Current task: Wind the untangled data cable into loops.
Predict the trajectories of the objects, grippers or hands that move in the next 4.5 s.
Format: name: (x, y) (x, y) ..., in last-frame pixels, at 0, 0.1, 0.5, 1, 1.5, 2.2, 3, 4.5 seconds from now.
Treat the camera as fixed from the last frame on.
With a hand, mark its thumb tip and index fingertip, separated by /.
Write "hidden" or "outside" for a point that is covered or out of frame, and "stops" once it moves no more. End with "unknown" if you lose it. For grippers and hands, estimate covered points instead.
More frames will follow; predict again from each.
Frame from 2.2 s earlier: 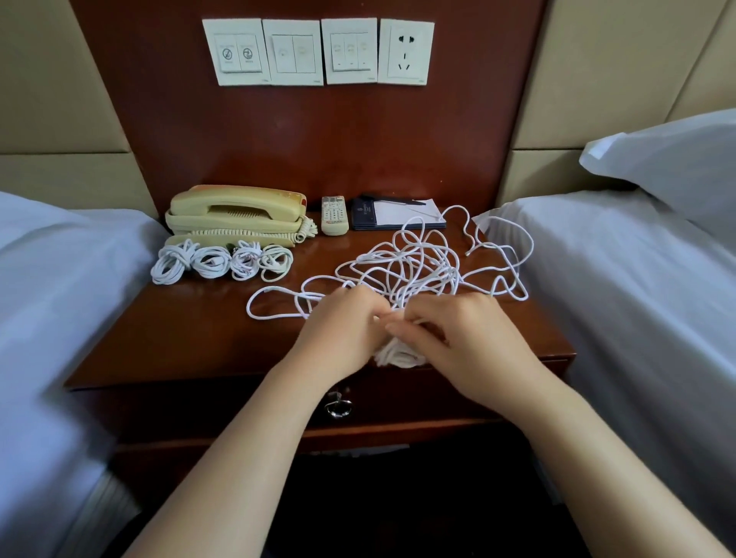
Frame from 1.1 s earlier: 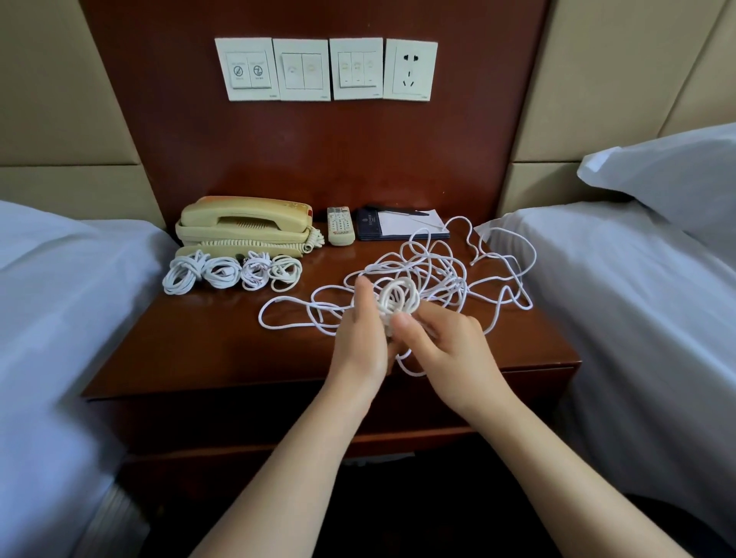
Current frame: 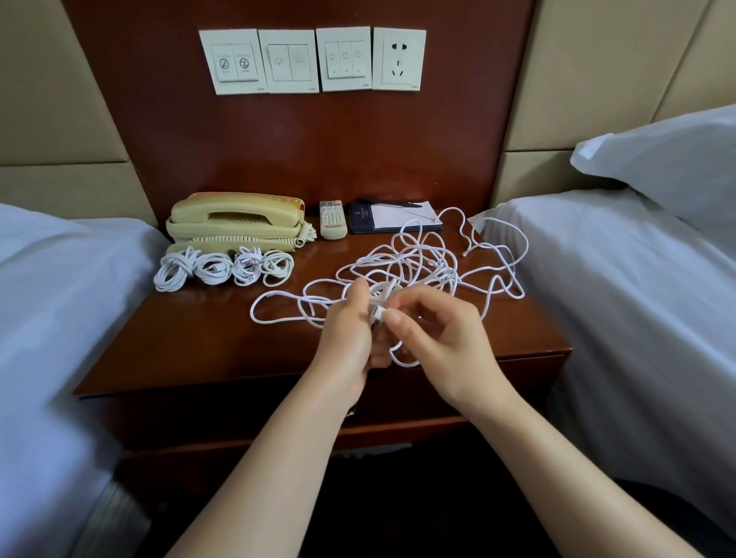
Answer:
white data cable: (381, 304) (382, 303) (401, 311) (400, 318) (395, 326) (390, 307) (384, 323) (276, 313)
left hand: (366, 280)/(390, 313) (368, 280)/(391, 314) (387, 278)/(407, 321) (386, 297)/(408, 332) (390, 294)/(409, 331) (381, 274)/(407, 313) (369, 279)/(394, 321) (263, 276)/(297, 292)
right hand: (385, 310)/(382, 319) (388, 307)/(386, 317) (411, 289)/(415, 304) (401, 301)/(406, 309) (390, 314)/(403, 318) (397, 297)/(394, 297) (387, 308)/(375, 317) (276, 299)/(264, 298)

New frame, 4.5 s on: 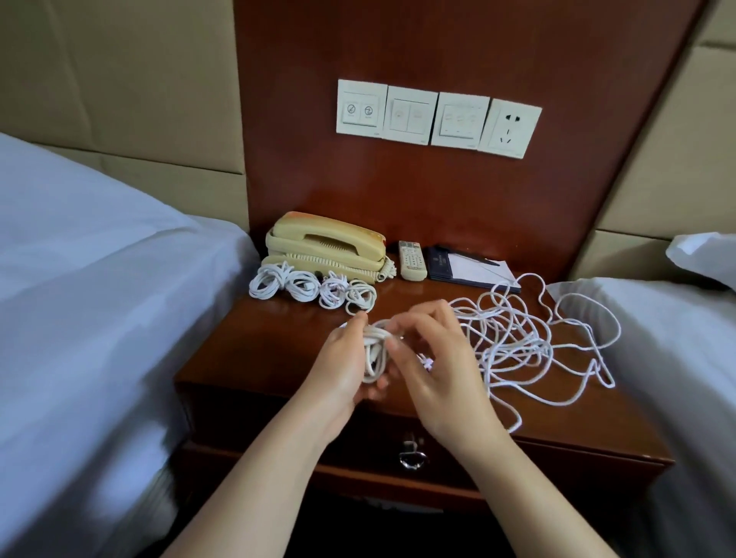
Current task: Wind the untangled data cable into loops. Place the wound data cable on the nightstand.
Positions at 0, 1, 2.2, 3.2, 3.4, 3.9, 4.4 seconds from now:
white data cable: (375, 350) (250, 306) (264, 310) stops
white data cable: (573, 347) (573, 347) (573, 347) (573, 347) (541, 328) (521, 340) (522, 316)
left hand: (365, 310)/(397, 333) (247, 302)/(244, 300) (431, 359)/(403, 319) (456, 324)/(439, 290) (455, 334)/(443, 296) (509, 337)/(499, 339) (521, 269)/(516, 287)
right hand: (384, 338)/(376, 335) (262, 300)/(260, 297) (522, 354)/(533, 329) (515, 333)/(531, 330) (522, 344)/(533, 350) (548, 332)/(563, 350) (553, 324)/(544, 335)

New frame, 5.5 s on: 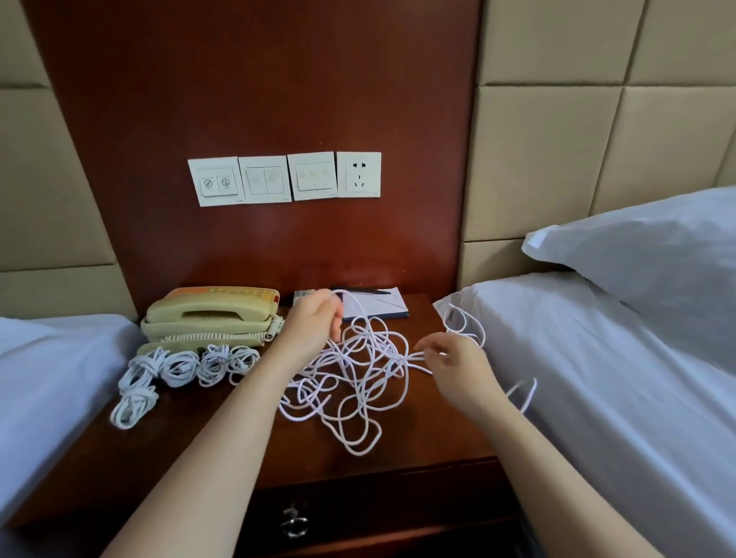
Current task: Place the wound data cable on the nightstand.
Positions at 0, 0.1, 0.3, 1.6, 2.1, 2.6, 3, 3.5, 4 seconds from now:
white data cable: (374, 331) (372, 311) (395, 305) (398, 298) (415, 308) (351, 300) (379, 318) (385, 315) (327, 314)
left hand: (328, 300)/(341, 318) (351, 297)/(359, 316) (381, 295)/(386, 318) (381, 309)/(359, 334) (334, 298)/(330, 318) (342, 272)/(340, 297) (364, 324)/(333, 345) (292, 318)/(271, 347) (304, 315)/(303, 338)
right hand: (429, 343)/(413, 346) (424, 319)/(411, 326) (400, 309)/(401, 342) (425, 289)/(421, 319) (509, 300)/(487, 313) (416, 326)/(403, 328) (398, 299)/(402, 337) (491, 297)/(464, 316) (396, 332)/(390, 342)

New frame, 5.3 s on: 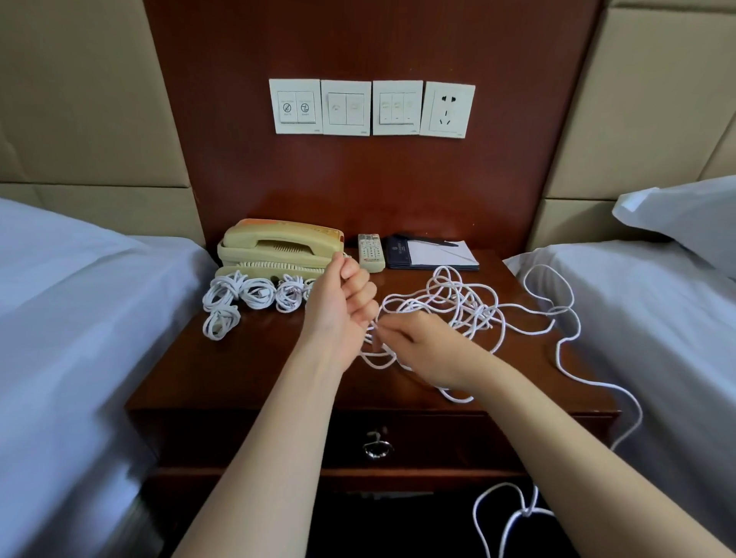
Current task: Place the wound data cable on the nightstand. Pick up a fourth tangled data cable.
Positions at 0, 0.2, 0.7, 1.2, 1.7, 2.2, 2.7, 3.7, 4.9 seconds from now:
white data cable: (370, 328) (357, 332) (405, 306) (417, 325) (371, 348) (425, 315) (403, 311) (409, 333) (377, 306)
left hand: (339, 252)/(345, 278) (331, 252)/(343, 278) (408, 294)/(403, 326) (401, 267)/(399, 306) (355, 264)/(363, 296) (429, 287)/(429, 333) (400, 273)/(409, 318) (404, 277)/(425, 347) (360, 270)/(385, 298)
right hand: (380, 327)/(386, 352) (370, 349)/(386, 371) (398, 289)/(414, 305) (409, 319)/(418, 346) (379, 350)/(384, 383) (424, 288)/(437, 314) (418, 323)/(415, 350) (405, 318)/(427, 333) (416, 340)/(410, 343)

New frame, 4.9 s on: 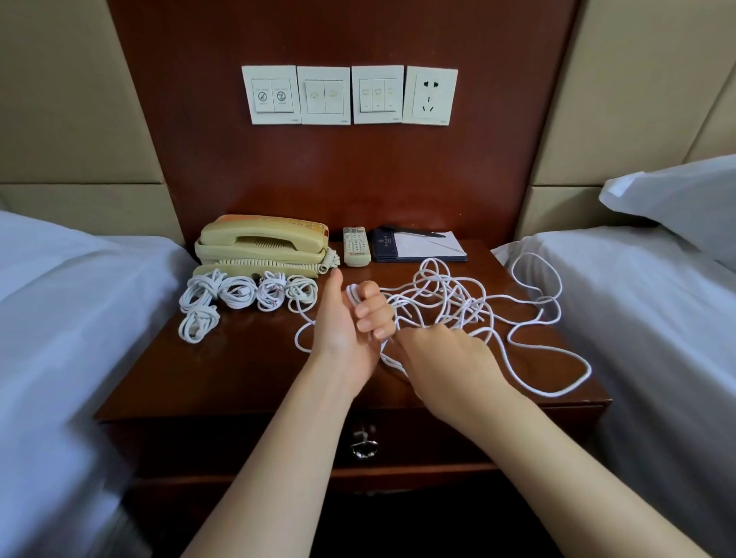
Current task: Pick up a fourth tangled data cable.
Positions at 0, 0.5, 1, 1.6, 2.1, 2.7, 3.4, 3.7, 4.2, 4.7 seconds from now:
white data cable: (359, 301) (363, 316) (421, 319) (394, 307) (372, 310) (422, 337) (393, 308) (384, 311) (421, 326) (432, 330)
left hand: (340, 265)/(366, 293) (339, 266)/(370, 299) (412, 275)/(432, 338) (394, 273)/(403, 322) (345, 274)/(378, 296) (418, 275)/(449, 344) (382, 269)/(410, 312) (359, 270)/(394, 296) (405, 274)/(445, 341) (435, 288)/(441, 353)
right hand: (401, 335)/(395, 339) (379, 340)/(401, 363) (425, 286)/(434, 311) (435, 312)/(472, 347) (410, 360)/(435, 377) (422, 309)/(441, 324) (440, 329)/(478, 361) (409, 362)/(432, 377) (423, 330)/(429, 342) (439, 297)/(458, 325)

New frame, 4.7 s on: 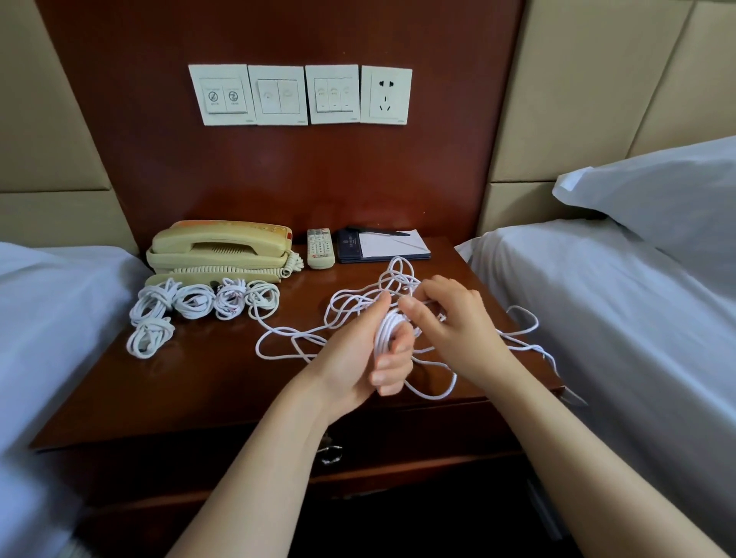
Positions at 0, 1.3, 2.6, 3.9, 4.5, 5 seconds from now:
white data cable: (389, 329) (337, 312) (383, 337) (297, 291) (303, 314) (271, 326)
tangled white cables: (368, 303) (368, 303) (368, 303) (387, 289) (392, 265) (380, 263)
left hand: (391, 287)/(396, 352) (324, 283)/(350, 313) (378, 302)/(391, 320) (303, 267)/(312, 291) (312, 298)/(318, 319) (279, 301)/(288, 315)
right hand: (395, 296)/(415, 322) (420, 259)/(420, 286) (515, 337)/(529, 344) (352, 344)/(363, 296) (393, 294)/(392, 268) (378, 285)/(376, 282)

